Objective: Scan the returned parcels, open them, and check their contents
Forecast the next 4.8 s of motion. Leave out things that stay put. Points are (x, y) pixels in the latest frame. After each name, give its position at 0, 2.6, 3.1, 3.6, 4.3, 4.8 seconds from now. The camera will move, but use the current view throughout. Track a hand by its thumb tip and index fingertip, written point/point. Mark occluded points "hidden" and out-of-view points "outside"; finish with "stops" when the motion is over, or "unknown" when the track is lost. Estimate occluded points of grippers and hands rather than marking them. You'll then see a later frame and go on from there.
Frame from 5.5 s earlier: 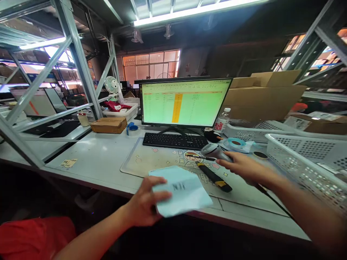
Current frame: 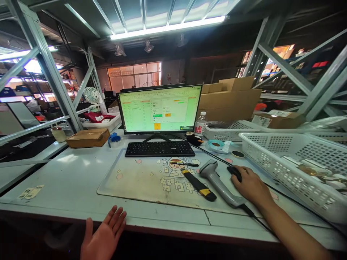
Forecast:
gray barcode scanner: (217, 182) (217, 182) (217, 182) (217, 182) (214, 176) (217, 166)
bright green plastic mailer: hidden outside hidden (140, 194) (163, 203) (130, 198)
left hand: (90, 215)/(115, 205) outside unknown

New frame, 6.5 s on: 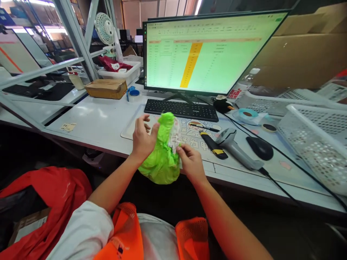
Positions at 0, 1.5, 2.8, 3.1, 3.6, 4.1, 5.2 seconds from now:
gray barcode scanner: (235, 148) (235, 148) hidden (215, 129) (238, 135) (244, 142) (244, 142)
bright green plastic mailer: (162, 153) (175, 158) hidden (176, 157) (176, 159) (171, 159) (150, 135)
black and yellow utility knife: (214, 146) (214, 146) (214, 146) (214, 146) (214, 146) (214, 146) (208, 139)
left hand: (160, 126)/(153, 120) (178, 147)/(177, 138) unknown
right hand: (174, 148)/(172, 151) (189, 144)/(183, 140) unknown

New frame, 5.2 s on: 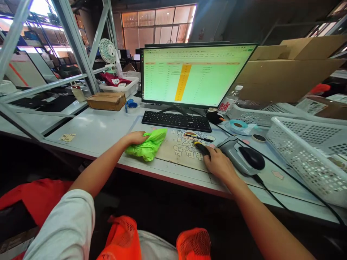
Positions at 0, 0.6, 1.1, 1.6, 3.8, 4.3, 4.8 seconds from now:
gray barcode scanner: (236, 156) (236, 156) (236, 156) (236, 156) (236, 156) (232, 151) (214, 160)
bright green plastic mailer: (147, 145) (150, 149) (147, 154) (146, 158) outside hidden hidden
black and yellow utility knife: (202, 149) (176, 142) (194, 144) (200, 151) stops
small round white jar: hidden hidden hidden hidden (159, 144) (166, 149) (172, 148)
left hand: (147, 138)/(144, 137) (146, 139)/(151, 134) (145, 142)/(147, 139) (154, 138)/(154, 139) (162, 147)/(158, 143) (170, 151)/(163, 143) (172, 154)/(168, 140)
right hand: (207, 155)/(207, 147) (173, 142)/(169, 141) (195, 146)/(194, 144) (154, 148)/(152, 147) unknown

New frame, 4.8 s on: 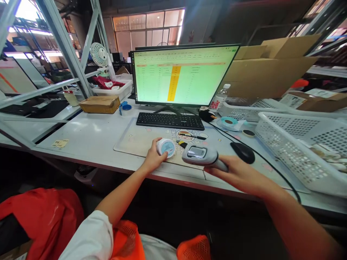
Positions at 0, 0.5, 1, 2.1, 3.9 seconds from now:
gray barcode scanner: (205, 157) (220, 143) (226, 151) stops
small round white jar: (166, 148) (142, 144) (170, 168) (177, 130) (165, 140)
left hand: (167, 154)/(162, 140) (143, 148)/(137, 141) (182, 185)/(179, 162) (173, 130)/(171, 129) (169, 142)/(169, 139)
right hand: (205, 170)/(206, 169) (217, 147)/(224, 146) (174, 166)/(167, 152) (184, 128)/(171, 124) (237, 152)/(240, 144)

